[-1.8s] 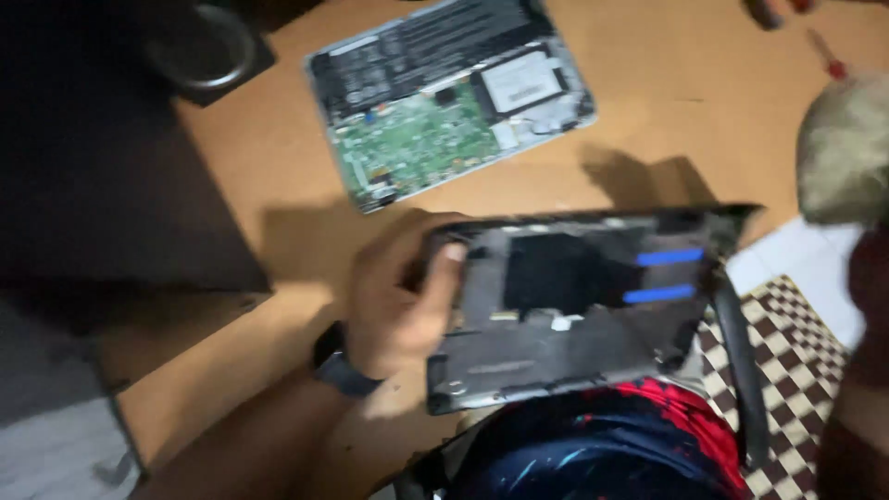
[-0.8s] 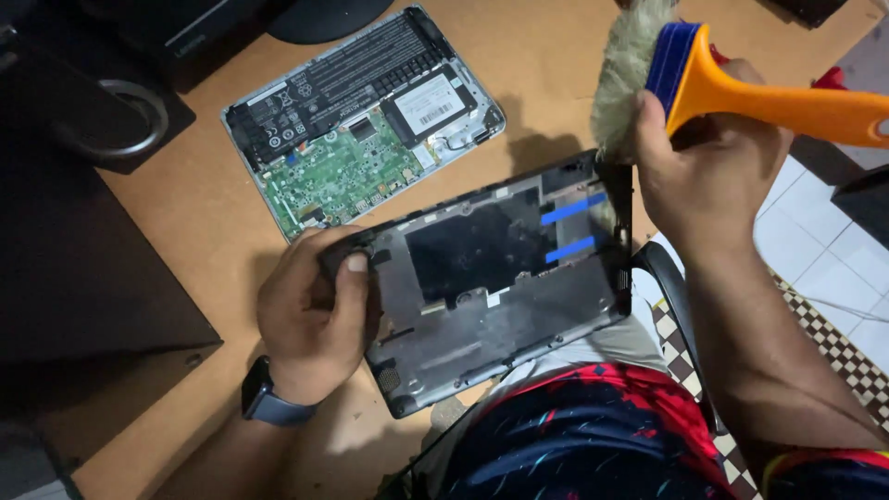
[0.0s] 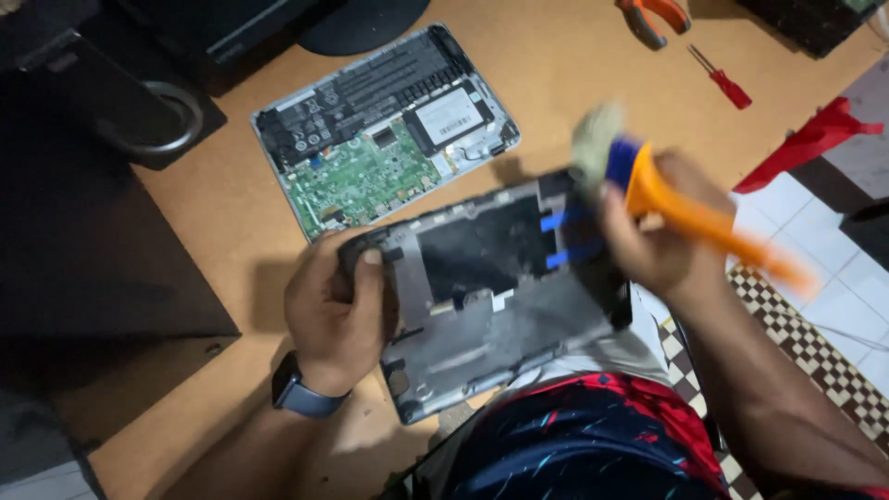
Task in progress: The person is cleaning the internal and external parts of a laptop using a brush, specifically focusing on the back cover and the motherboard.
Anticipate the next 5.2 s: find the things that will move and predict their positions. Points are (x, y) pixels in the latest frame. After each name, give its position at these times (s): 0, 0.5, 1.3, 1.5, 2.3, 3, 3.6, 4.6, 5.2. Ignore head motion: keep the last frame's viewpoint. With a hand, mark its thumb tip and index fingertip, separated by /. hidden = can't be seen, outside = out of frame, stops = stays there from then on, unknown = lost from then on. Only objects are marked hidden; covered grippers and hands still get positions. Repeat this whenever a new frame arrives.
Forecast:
black laptop back cover: (497, 292) (494, 275) (491, 270) (492, 268) (496, 289) stops
orange-handled paintbrush: (660, 192) (691, 212) (681, 221) (673, 227) (727, 150) (688, 169) stops
left hand: (367, 253)/(373, 239) (358, 247)/(361, 228) (359, 245)/(356, 224) (359, 247)/(357, 224) (368, 238)/(378, 247) (368, 238)/(378, 237) stops
right hand: (621, 189)/(656, 186) (644, 202)/(674, 187) (637, 239)/(666, 249) (631, 242)/(669, 252) (685, 143)/(680, 155) (639, 165)/(643, 167) stops

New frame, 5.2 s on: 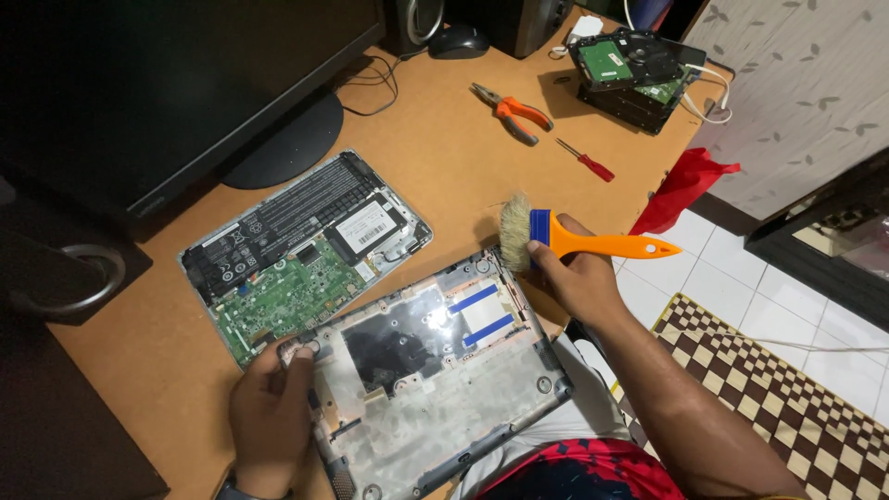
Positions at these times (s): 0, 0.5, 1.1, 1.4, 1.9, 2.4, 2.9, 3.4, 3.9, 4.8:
black laptop back cover: (431, 379) (430, 380) (432, 382) (432, 381) (432, 382) (434, 382) (434, 383) (433, 381) (431, 362) (414, 362)
orange-handled paintbrush: (571, 239) (571, 238) (572, 240) (572, 240) (572, 240) (571, 240) (572, 240) (572, 238) (575, 229) (534, 256)
left hand: (302, 352)/(313, 352) (303, 351)/(313, 345) (304, 352)/(316, 350) (304, 352)/(318, 356) (304, 351)/(318, 358) (305, 351)/(319, 351) (307, 351)/(319, 352) (306, 350)/(316, 355) (290, 353)/(303, 343) (276, 361)/(296, 343)
right hand: (531, 244)/(536, 245) (531, 243)/(538, 246) (531, 242)/(534, 244) (531, 243)/(537, 246) (531, 243)/(535, 244) (531, 243)/(535, 245) (532, 244)/(537, 244) (535, 243)/(539, 247) (539, 227)/(546, 259) (505, 256)/(545, 270)

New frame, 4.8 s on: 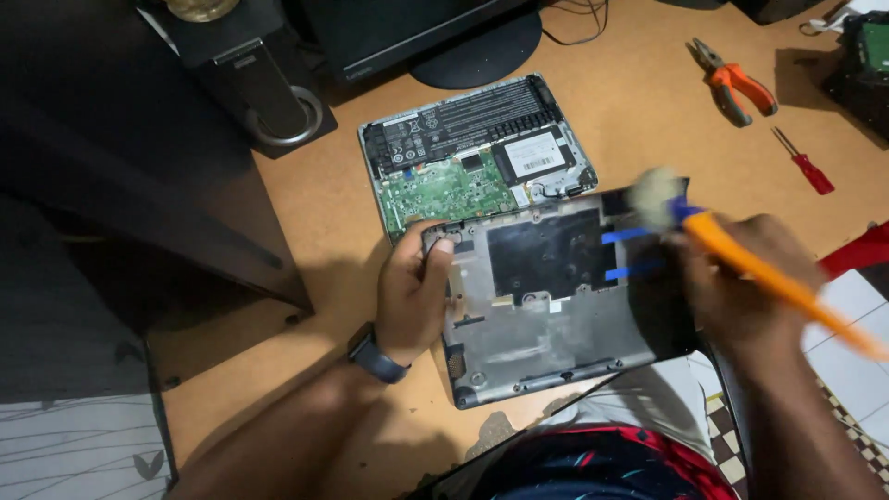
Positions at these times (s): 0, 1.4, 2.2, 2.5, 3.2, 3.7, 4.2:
black laptop back cover: (563, 292) (587, 294) (620, 291) (578, 291) (597, 296) (622, 292) (616, 290)
orange-handled paintbrush: (715, 239) (835, 293) (618, 459) (593, 453) (650, 445) outside (838, 331)
left hand: (443, 242)/(457, 235) (492, 355)/(541, 321) (526, 384)/(560, 339) (476, 372)/(509, 341) (478, 357)/(525, 335) (500, 363)/(560, 339) (497, 365)/(559, 339)
right hand: (679, 228)/(721, 258) (758, 283)/(778, 289) (609, 466)/(590, 429) (599, 448)/(567, 418) (657, 450)/(617, 418) (851, 348)/(851, 352) (760, 334)/(816, 302)

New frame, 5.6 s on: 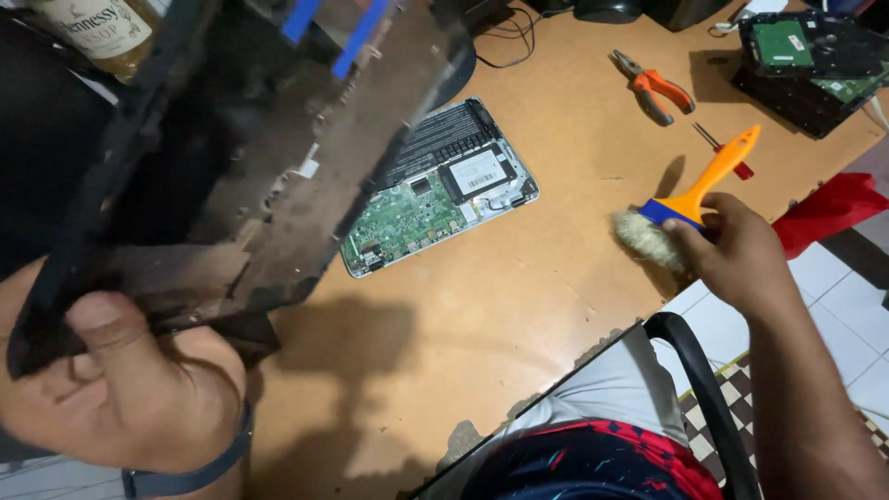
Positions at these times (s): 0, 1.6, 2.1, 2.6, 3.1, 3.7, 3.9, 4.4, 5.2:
black laptop back cover: (257, 160) (642, 118) (612, 93) (754, 97) (625, 82) (594, 65) (563, 68) (516, 74) (517, 78)
orange-handled paintbrush: (685, 203) hidden hidden (642, 162) stops
laptop with exposed motherboard: (438, 187) (438, 187) (438, 187) (438, 187) (438, 187) (438, 187) (438, 187) (438, 187) (410, 184)
left hand: (91, 295)/(91, 265) (348, 248)/(322, 208) (366, 248)/(343, 205) (367, 253)/(343, 206) (370, 255)/(346, 204) (373, 255)/(348, 208) (373, 254)/(350, 209) (373, 252)/(348, 209) (369, 253)/(333, 205)
right hand: (669, 221)/(693, 201) (658, 204)/(688, 185) (655, 137)/(659, 129) (821, 181)/(828, 211) (668, 127)/(668, 114) (625, 118)/(627, 104) (607, 116)/(607, 107) (568, 102)/(563, 101) (520, 173)/(533, 147)

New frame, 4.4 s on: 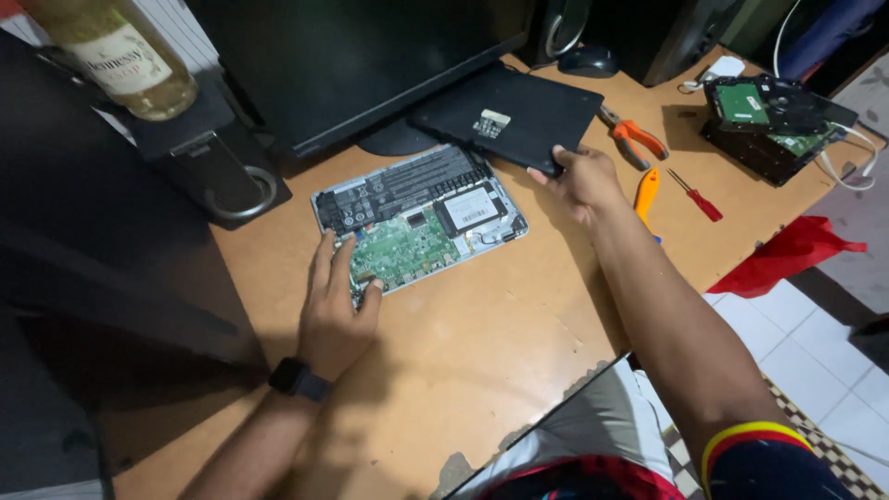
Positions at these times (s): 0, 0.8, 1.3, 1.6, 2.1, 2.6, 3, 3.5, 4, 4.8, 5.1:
orange-handled paintbrush: (645, 204) (645, 204) (645, 204) (645, 204) (643, 218) (680, 189) (605, 220) (636, 283) (644, 281) (431, 437) (426, 392)
laptop with exposed motherboard: (417, 219) (413, 217) (411, 252) (419, 279) (414, 288) (415, 282) (417, 283) (413, 284) (418, 281) (427, 273) (440, 267)
left hand: (373, 281)/(352, 239) (370, 282)/(337, 234) (338, 297)/(290, 273) (344, 314)/(330, 283) (310, 325)/(324, 299) (303, 330)/(296, 307) (305, 331)/(302, 305) (302, 338)/(297, 318) (310, 335)/(314, 306) (313, 341)/(316, 318) (325, 340)/(321, 317)
right hand: (559, 147)/(554, 146) (515, 210)/(527, 187) (512, 232)/(510, 206) (525, 263)/(523, 233) (644, 191)/(678, 203) (667, 179)/(665, 170) (589, 253)/(586, 244) (614, 287)/(610, 289) (633, 289)/(626, 289) (455, 439)/(455, 424) (484, 394)/(470, 377)

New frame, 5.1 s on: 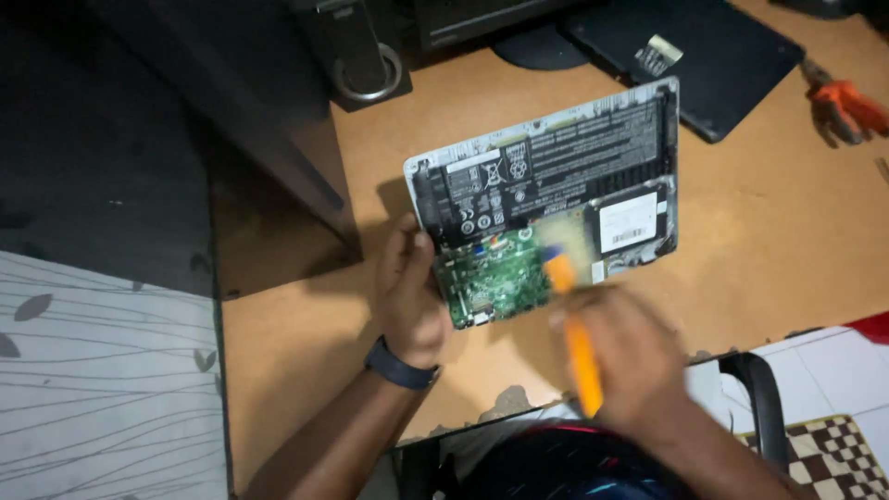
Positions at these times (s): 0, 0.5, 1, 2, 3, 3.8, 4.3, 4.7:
orange-handled paintbrush: (567, 299) (476, 360) (517, 355) (484, 302) (485, 275) (489, 219) (478, 291) (497, 272)
laptop with exposed motherboard: (549, 201) (544, 203) (546, 216) (533, 209) (533, 210) (537, 211) (532, 210) (531, 216)
left hand: (418, 241)/(417, 218) (412, 226)/(430, 223) (422, 229)/(434, 227) (407, 221)/(420, 238) (410, 217)/(436, 196) (412, 223)/(434, 205) (411, 220)/(439, 210) (410, 218)/(438, 197)
right hand: (573, 337)/(561, 316) (483, 383)/(471, 364) (545, 379)/(521, 355) (480, 302)/(478, 291) (455, 306)/(456, 284) (472, 238)/(484, 209) (457, 299)/(458, 281) (476, 302)/(478, 275)

